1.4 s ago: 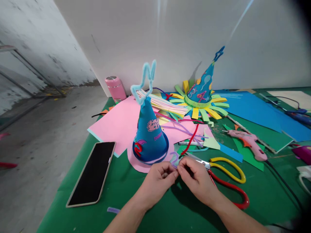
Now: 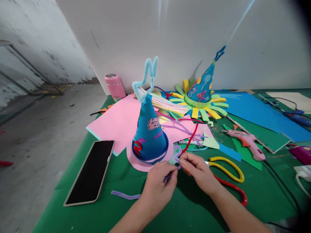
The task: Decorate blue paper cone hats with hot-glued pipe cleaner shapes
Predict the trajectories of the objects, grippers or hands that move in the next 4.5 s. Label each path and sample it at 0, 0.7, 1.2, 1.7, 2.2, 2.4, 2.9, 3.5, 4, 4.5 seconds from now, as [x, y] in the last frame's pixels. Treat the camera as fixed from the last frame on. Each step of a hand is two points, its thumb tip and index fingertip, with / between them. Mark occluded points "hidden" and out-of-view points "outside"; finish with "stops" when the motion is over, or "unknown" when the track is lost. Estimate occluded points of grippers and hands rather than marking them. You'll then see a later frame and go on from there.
purple pipe cleaner bent into a 3: [175, 161] [174, 159] [176, 162] [177, 163] [177, 162] [178, 160] [179, 160] [183, 169] [180, 167] [176, 159]
left hand: [175, 172]/[179, 176] [176, 171]/[179, 176] [175, 175]/[183, 180] [176, 172]/[182, 177] [177, 174]/[181, 181] [176, 173]/[179, 178] [174, 173]/[181, 170] [180, 179]/[186, 184] [177, 177]/[182, 182] [175, 171]/[180, 175]
right hand: [181, 160]/[185, 170] [181, 163]/[184, 170] [181, 165]/[187, 174] [185, 161]/[186, 170] [181, 166]/[187, 174] [181, 163]/[188, 172] [183, 162]/[189, 172] [184, 160]/[190, 170] [184, 164]/[187, 173] [181, 165]/[186, 172]

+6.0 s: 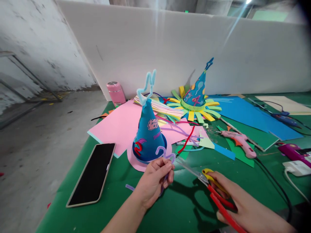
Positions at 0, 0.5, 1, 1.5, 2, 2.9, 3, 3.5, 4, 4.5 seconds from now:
purple pipe cleaner bent into a 3: [166, 155] [173, 162] [173, 161] [172, 159] [172, 159] [175, 159] [197, 145] [207, 143] [176, 157] [182, 175]
long purple pipe cleaner piece: hidden hidden hidden [166, 201] [160, 204] [162, 193] [171, 182] [174, 146] [170, 144] [170, 144]
scissors with red and yellow handles: [208, 183] [201, 183] [202, 184] [204, 185] [215, 167] [217, 165] stops
left hand: [172, 163]/[171, 168] [179, 170]/[176, 174] [180, 172]/[178, 177] [181, 173]/[182, 177] [190, 182]/[188, 187] [205, 229]/[200, 231] [207, 221]/[203, 222] [186, 162]/[191, 153] [171, 160]/[174, 159] [174, 168]/[175, 178]
right hand: [218, 210]/[204, 174] [207, 199]/[196, 175] [209, 198]/[201, 188] [211, 197]/[203, 186] [218, 174]/[216, 162] [176, 162]/[181, 168] [193, 155]/[196, 161] [201, 149]/[202, 155] [180, 159]/[186, 165] [179, 161]/[180, 167]

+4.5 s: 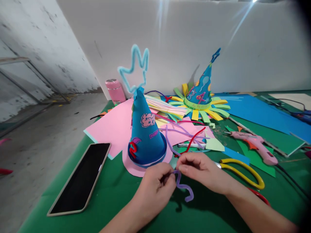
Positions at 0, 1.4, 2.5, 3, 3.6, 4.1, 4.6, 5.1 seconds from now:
purple pipe cleaner bent into a 3: [182, 186] [176, 179] [170, 165] [176, 163] [169, 163] [168, 161] [177, 177] [178, 181]
left hand: [173, 175]/[174, 187] [180, 171]/[179, 180] [171, 163]/[172, 172] [175, 170]/[179, 178] [171, 163]/[171, 165] [171, 162]/[170, 165] [179, 174]/[176, 179] [183, 177]/[177, 185]
right hand: [180, 166]/[180, 173] [178, 164]/[182, 172] [176, 170]/[183, 178] [182, 159]/[185, 172] [173, 170]/[180, 180] [175, 168]/[178, 180] [180, 160]/[184, 170] [176, 164]/[181, 174]

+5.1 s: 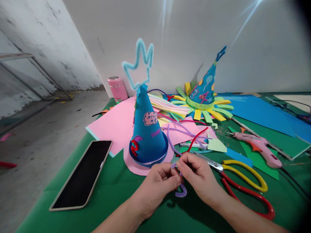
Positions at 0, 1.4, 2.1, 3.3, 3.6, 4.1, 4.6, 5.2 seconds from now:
purple pipe cleaner bent into a 3: [180, 181] [175, 176] [176, 172] [177, 168] [176, 167] [177, 168] [174, 165] [174, 165]
left hand: [185, 177]/[179, 185] [179, 169]/[175, 181] [178, 164]/[177, 174] [175, 164]/[174, 172] [174, 164]/[174, 172] [174, 163]/[173, 172] [174, 166]/[172, 178] [172, 164]/[174, 173]
right hand: [178, 163]/[183, 174] [178, 159]/[180, 169] [178, 158]/[182, 166] [176, 158]/[181, 168] [176, 158]/[181, 168] [177, 159]/[184, 168] [178, 168]/[183, 174] [178, 168]/[184, 174]

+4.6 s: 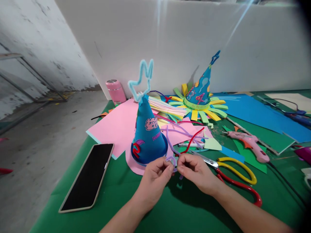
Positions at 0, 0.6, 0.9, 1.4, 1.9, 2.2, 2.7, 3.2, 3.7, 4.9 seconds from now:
purple pipe cleaner bent into a 3: [174, 165] [174, 165] [173, 166] [173, 164] [175, 158] [176, 158] [174, 170] [178, 156] [178, 160] [171, 162]
left hand: [174, 166]/[172, 177] [173, 165]/[174, 172] [175, 165]/[173, 173] [176, 166]/[172, 172] [177, 167]/[175, 173] [179, 170]/[175, 178] [177, 184]/[171, 187] [174, 164]/[175, 163] [174, 169]/[173, 172] [167, 170]/[168, 176]
right hand: [177, 168]/[182, 172] [178, 167]/[183, 173] [176, 169]/[181, 175] [176, 166]/[181, 172] [176, 165]/[181, 168] [175, 165]/[176, 167] [173, 176]/[175, 180] [177, 159]/[179, 165] [177, 163]/[177, 169] [168, 166]/[171, 172]

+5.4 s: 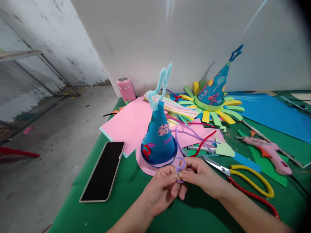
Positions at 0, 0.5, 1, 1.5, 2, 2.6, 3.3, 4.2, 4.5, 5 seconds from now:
purple pipe cleaner bent into a 3: [180, 169] [183, 167] [180, 173] [182, 179] [186, 183] [184, 186] [187, 183] [186, 184] [184, 184] [185, 181]
left hand: [177, 174]/[177, 180] [178, 172]/[178, 179] [178, 169]/[177, 177] [181, 171]/[179, 178] [178, 176]/[182, 174] [176, 175]/[180, 179] [175, 167]/[178, 173] [175, 167]/[177, 174] [178, 170]/[177, 175] [185, 174]/[182, 181]
right hand: [179, 173]/[181, 176] [181, 170]/[184, 174] [179, 177]/[184, 181] [181, 166]/[185, 171] [182, 173]/[187, 177] [180, 171]/[188, 178] [181, 168]/[187, 176] [181, 170]/[184, 176] [180, 169]/[184, 177] [181, 167]/[185, 173]

